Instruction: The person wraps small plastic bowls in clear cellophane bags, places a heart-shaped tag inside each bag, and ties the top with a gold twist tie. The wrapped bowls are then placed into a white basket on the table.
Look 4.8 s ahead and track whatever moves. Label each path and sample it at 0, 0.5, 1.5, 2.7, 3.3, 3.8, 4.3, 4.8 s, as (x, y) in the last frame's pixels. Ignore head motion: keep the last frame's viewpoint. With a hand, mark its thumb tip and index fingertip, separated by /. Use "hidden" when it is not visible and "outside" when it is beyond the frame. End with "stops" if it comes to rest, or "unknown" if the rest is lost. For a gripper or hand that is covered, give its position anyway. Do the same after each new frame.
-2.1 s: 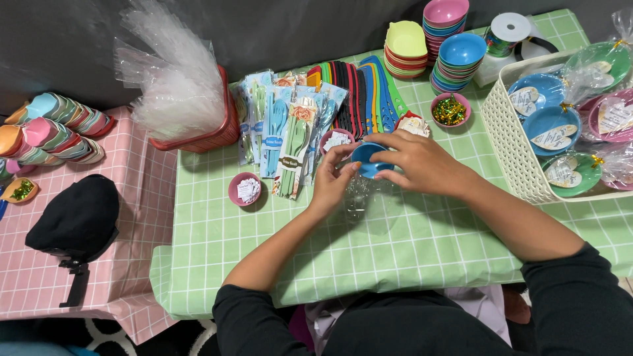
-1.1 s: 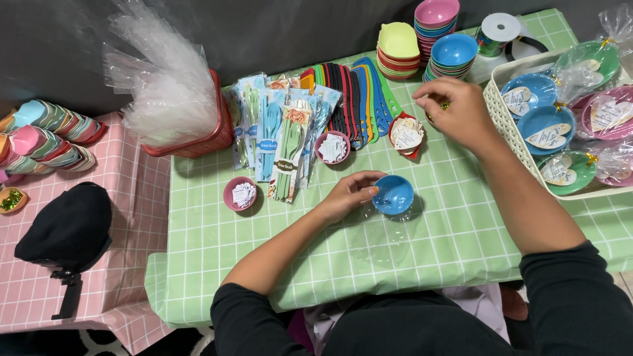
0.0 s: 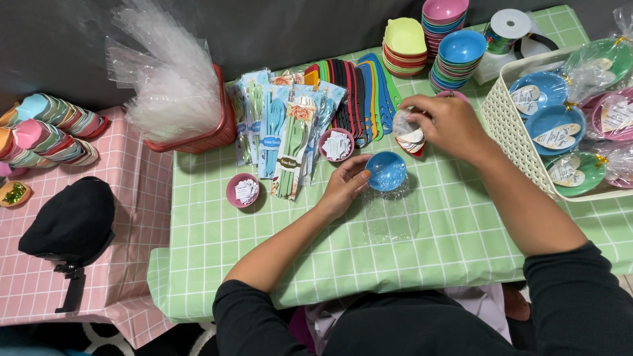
small blue plastic bowl: (386, 171) (380, 171) (364, 159) (368, 165) (361, 178) (359, 182) (367, 147) (366, 148)
clear cellophane bag: (388, 204) (384, 201) (372, 183) (367, 170) (363, 169) (361, 169) (376, 132) (377, 129)
white heart-shaped tag: (405, 123) (374, 164) (362, 153) (367, 157) (362, 171) (361, 177) (368, 144) (368, 144)
left hand: (371, 172)/(372, 155) (366, 168)/(365, 152) (347, 151)/(349, 141) (360, 126)/(356, 129) (369, 133)/(365, 132) (366, 128)/(363, 124) (386, 157)/(356, 110) (387, 157)/(358, 112)
right hand: (411, 120)/(403, 108) (380, 158)/(373, 155) (384, 157)/(365, 136) (379, 147)/(380, 138) (372, 157)/(385, 154) (370, 152)/(383, 150) (390, 122)/(403, 118) (408, 103)/(404, 100)

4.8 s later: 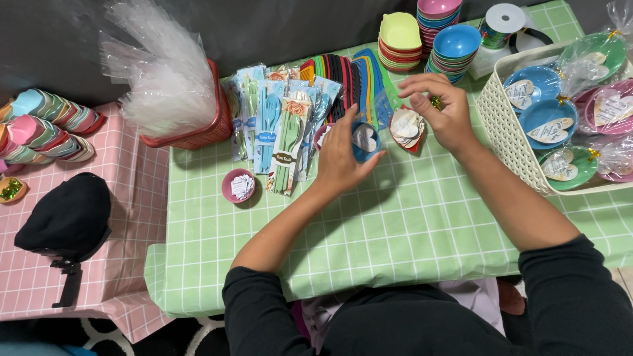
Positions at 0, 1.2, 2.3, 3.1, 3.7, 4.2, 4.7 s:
small blue plastic bowl: (363, 142) (367, 141) (368, 138) (384, 118) (381, 120) (358, 125) (350, 117)
clear cellophane bag: (374, 124) (366, 123) (368, 116) (392, 96) (389, 98) (355, 106) (347, 99)
white heart-shaped tag: (365, 138) (369, 136) (368, 134) (385, 114) (381, 116) (362, 122) (354, 114)
left hand: (384, 152)/(355, 106) (354, 119)/(356, 108) (356, 122)/(352, 104) (354, 129)/(359, 125) (350, 130)/(350, 126) (339, 121)/(339, 102) (333, 119)/(331, 101)
right hand: (405, 97)/(400, 94) (373, 132)/(372, 110) (378, 126)/(372, 113) (401, 106)/(400, 89) (397, 110)/(399, 95) (380, 135)/(380, 105) (378, 132)/(381, 117)

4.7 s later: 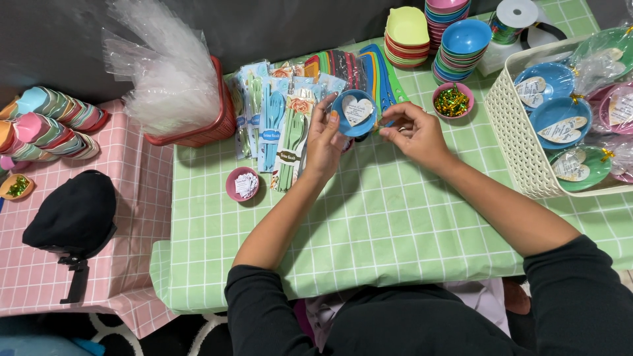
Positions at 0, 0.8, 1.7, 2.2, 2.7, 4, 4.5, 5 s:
small blue plastic bowl: (353, 113) (379, 130) (374, 155) (376, 150) (381, 159) stops
clear cellophane bag: (350, 94) (374, 110) (369, 137) (371, 132) (375, 141) (380, 140) stops
white heart-shaped tag: (357, 110) (380, 126) (377, 155) (378, 149) (383, 158) stops
left hand: (335, 115)/(334, 97) (369, 134)/(358, 99) (366, 125)/(356, 101) (373, 132)/(371, 126) (365, 139)/(376, 133) (370, 137)/(377, 135) (381, 136)/(380, 131) (382, 138)/(379, 134)
right hand: (381, 129)/(384, 113) (394, 112)/(388, 100) (377, 130)/(376, 125) (386, 124)/(377, 119) (380, 131)/(370, 129) (391, 130)/(377, 127) stops

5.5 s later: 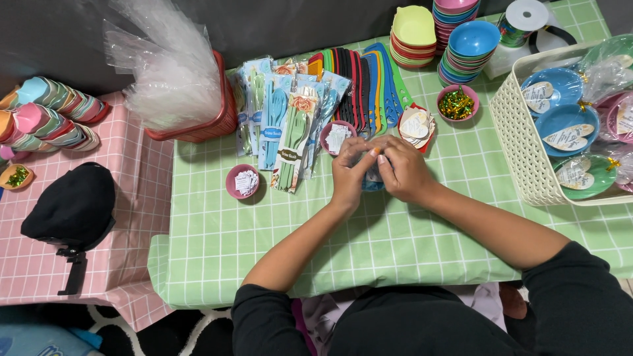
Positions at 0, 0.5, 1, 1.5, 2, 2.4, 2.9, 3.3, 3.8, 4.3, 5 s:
small blue plastic bowl: (374, 175) (369, 176) (378, 172) (377, 172) (385, 181) (385, 183) (381, 176) (380, 174) (385, 179) (388, 182) (386, 186)
clear cellophane bag: (372, 166) (367, 158) (370, 154) (376, 163) (382, 171) (382, 174) (377, 163) (378, 162) (381, 169) (385, 176) (380, 179)
white heart-shaped tag: (374, 174) (376, 172) (378, 170) (378, 171) (380, 172) (382, 174) (384, 176) (382, 173) (386, 179) (389, 184) (387, 188)
left hand: (375, 151)/(376, 149) (387, 148)/(374, 137) (383, 145)/(354, 112) (380, 153)/(376, 149) (377, 153)/(377, 151) (375, 152)/(377, 151) (371, 150)/(359, 128) (372, 149)/(363, 136) (377, 154)/(377, 150) (371, 154)/(374, 151) (368, 149)/(362, 137)

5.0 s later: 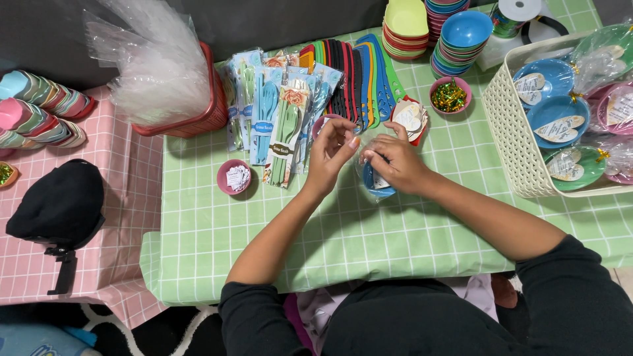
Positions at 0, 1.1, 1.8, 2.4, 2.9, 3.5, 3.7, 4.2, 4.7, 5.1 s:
small blue plastic bowl: (380, 178) (381, 177) (383, 180) (389, 178) (391, 207) (398, 215) (399, 216) (398, 202) (396, 192) (395, 189)
clear cellophane bag: (374, 171) (378, 169) (380, 176) (387, 174) (390, 199) (395, 207) (396, 207) (396, 199) (392, 190) (392, 187)
white heart-shaped tag: (381, 180) hidden (384, 183) (390, 178) (393, 208) (401, 217) (401, 217) (401, 203) (398, 192) (397, 188)
left hand: (362, 141)/(356, 129) (367, 151)/(366, 146) (369, 147)/(368, 136) (376, 157)/(383, 148) (380, 190)/(381, 188) (389, 200)/(395, 184) (388, 199)/(395, 190) (390, 193)/(391, 184) (382, 185)/(383, 178) (382, 181)/(383, 175)
right hand: (364, 154)/(365, 159) (361, 164)/(363, 151) (367, 156)/(370, 161) (370, 152)/(354, 140) (371, 179)/(367, 180) (361, 176)/(361, 166) (383, 152)/(359, 150) (390, 140)/(384, 125) (457, 101)/(448, 93) (455, 107)/(453, 96)

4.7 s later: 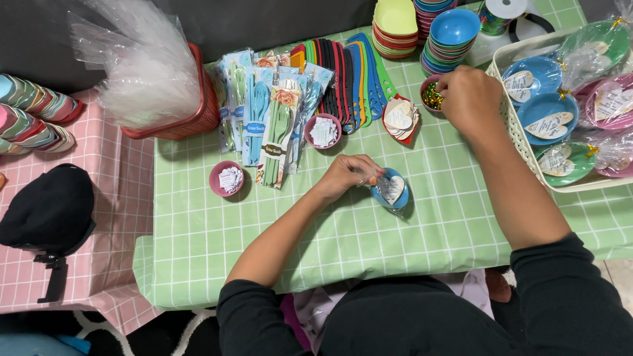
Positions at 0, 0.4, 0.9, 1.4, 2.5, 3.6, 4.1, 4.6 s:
small blue plastic bowl: (391, 189) (390, 186) (388, 185) (386, 164) (380, 166) (384, 176) (381, 188) (372, 173)
clear cellophane bag: (387, 187) (387, 184) (385, 183) (380, 163) (376, 165) (381, 173) (379, 183) (375, 169)
white heart-shaped tag: (393, 189) (392, 185) (390, 184) (388, 163) hidden (389, 175) (386, 186) (379, 171)
gold twist tie: hidden hidden (437, 99) (388, 124) (367, 152) (370, 160) (371, 169) (366, 153)
left hand: (376, 182)/(377, 176) (376, 179)/(377, 172) (379, 176)/(376, 171) (372, 163)/(369, 156) (369, 158)/(363, 151) (369, 160)/(356, 146) (375, 172)/(361, 144) (362, 156)/(347, 136)
right hand: (449, 97)/(440, 90) (447, 103)/(445, 92) (442, 95)/(442, 93) (398, 124)/(388, 121) (371, 152)/(367, 150) (371, 163)/(367, 152) (370, 173)/(359, 155) (367, 159)/(367, 152)

